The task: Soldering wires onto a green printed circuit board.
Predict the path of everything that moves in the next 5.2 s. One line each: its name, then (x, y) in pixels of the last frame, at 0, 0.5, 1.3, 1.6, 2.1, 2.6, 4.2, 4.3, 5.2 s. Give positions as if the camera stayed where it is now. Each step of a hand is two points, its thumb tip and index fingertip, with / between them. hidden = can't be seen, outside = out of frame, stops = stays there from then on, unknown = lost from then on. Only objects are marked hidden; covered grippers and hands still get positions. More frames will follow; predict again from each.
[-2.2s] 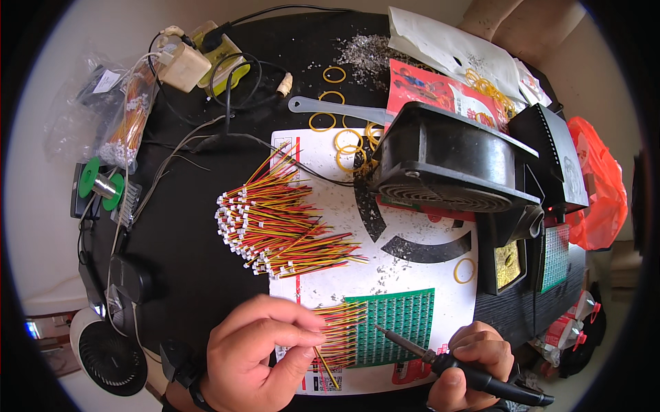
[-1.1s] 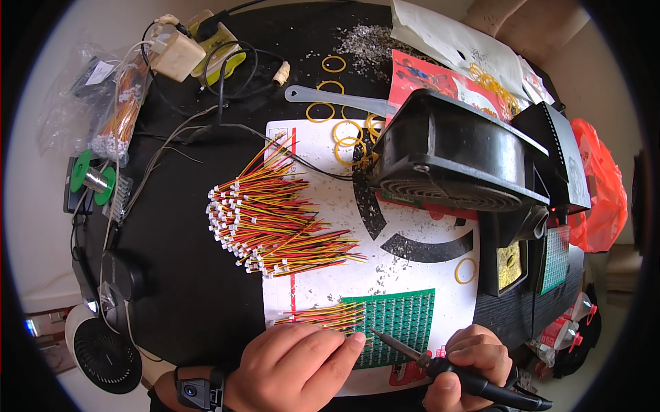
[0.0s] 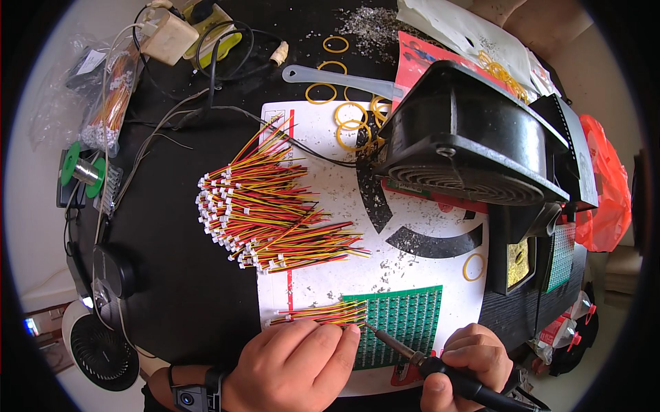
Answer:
right hand: (427, 374)/(452, 361) (435, 377)/(459, 362) (427, 377)/(453, 363) (430, 377)/(454, 362) (436, 381)/(462, 364) (436, 379)/(460, 364) (427, 384)/(449, 369) (427, 383)/(448, 369) (435, 386)/(461, 367)

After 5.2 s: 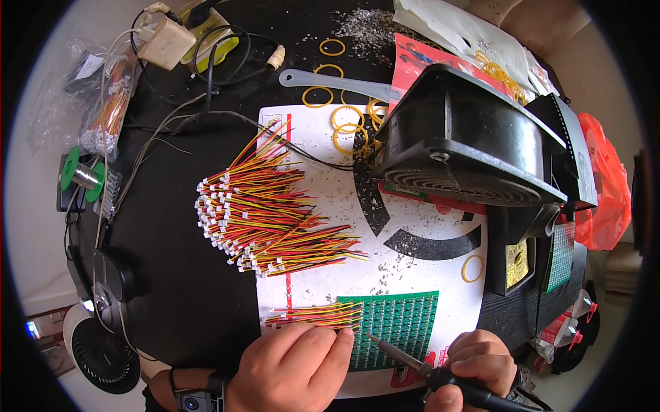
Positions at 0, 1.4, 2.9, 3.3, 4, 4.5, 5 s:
black soldering iron: (450, 382) (457, 386) (442, 378) (437, 378) (448, 380) (442, 380) (435, 381)
red, yellow and black wire with white connector: (334, 329) (312, 344) hidden hidden hidden hidden hidden
red, yellow and black wire with white connector: hidden (276, 276) (335, 330) (334, 330) (338, 329) (336, 338) (335, 339)
left hand: (338, 349)/(344, 338) (254, 294)/(253, 287) (335, 347)/(347, 337) (333, 346)/(346, 336) (339, 351)/(344, 338) (343, 355)/(345, 346) (343, 356)/(340, 350)
right hand: (433, 387)/(459, 368) (448, 385)/(470, 369) (426, 385)/(452, 367) (422, 384)/(448, 365) (435, 386)/(459, 364) (425, 389)/(451, 368) (419, 387)/(446, 370)

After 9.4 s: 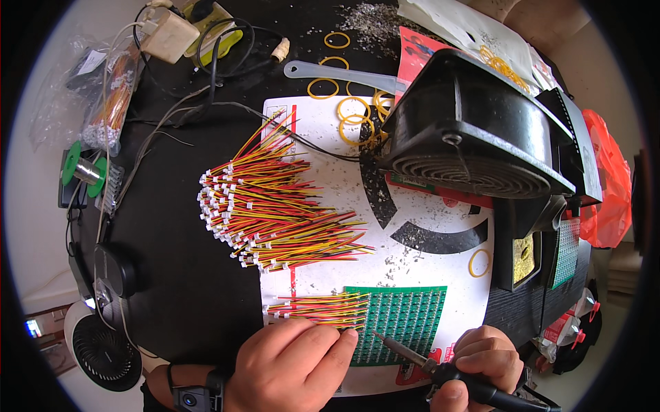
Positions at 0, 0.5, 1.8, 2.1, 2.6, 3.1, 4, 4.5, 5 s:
black soldering iron: (455, 378) (463, 382) (466, 373) (465, 372) (464, 372) (467, 386) (452, 378) stops
red, yellow and black wire with white connector: (339, 330) (342, 328) (314, 343) (314, 343) (314, 343) hidden hidden hidden hidden
red, yellow and black wire with white connector: hidden hidden (293, 256) (290, 259) (286, 275) (329, 350) (347, 347) (344, 329) (346, 330)
left hand: (336, 349)/(348, 338) (345, 344)/(355, 333) (261, 266)/(261, 257) (250, 267)/(252, 256) (234, 286)/(233, 285) (310, 343)/(313, 342) (344, 357)/(363, 348) (342, 347)/(356, 334) (341, 349)/(355, 336)
right hand: (440, 386)/(467, 365) (450, 385)/(474, 366) (455, 380)/(478, 352) (451, 374)/(475, 349) (448, 377)/(474, 350) (458, 387)/(480, 367) (439, 380)/(458, 365) stops

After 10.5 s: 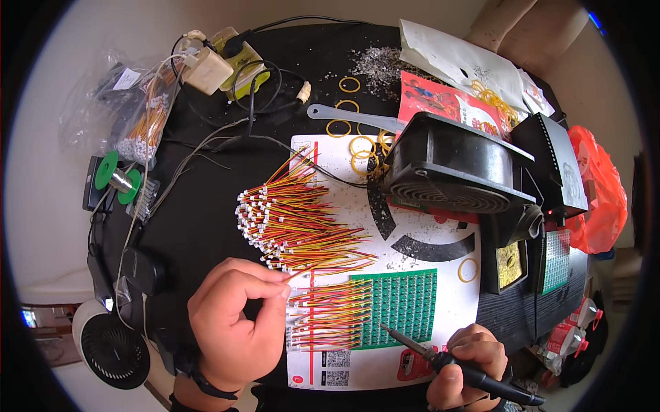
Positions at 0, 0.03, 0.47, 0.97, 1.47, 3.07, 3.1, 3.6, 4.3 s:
black soldering iron: (453, 365) (453, 363) (451, 359) (453, 361) (450, 358) (443, 361) (446, 362) (440, 356) (448, 357)
red, yellow and black wire with white connector: (307, 270) (314, 286) (331, 362) (347, 358) (353, 331) (352, 322) stops
left hand: (271, 288)/(272, 290) (277, 289)/(276, 289) (331, 326)/(327, 322) (348, 347)/(349, 337) (353, 341)/(364, 330) (349, 338)/(362, 324) (349, 339)/(362, 325) stops
right hand: (443, 369)/(467, 350) (444, 368)/(466, 349) (443, 363)/(461, 346) (442, 365)/(462, 346) (440, 363)/(459, 347) (429, 366)/(450, 348) (431, 368)/(453, 349) (429, 362)/(451, 345) (437, 363)/(458, 344)

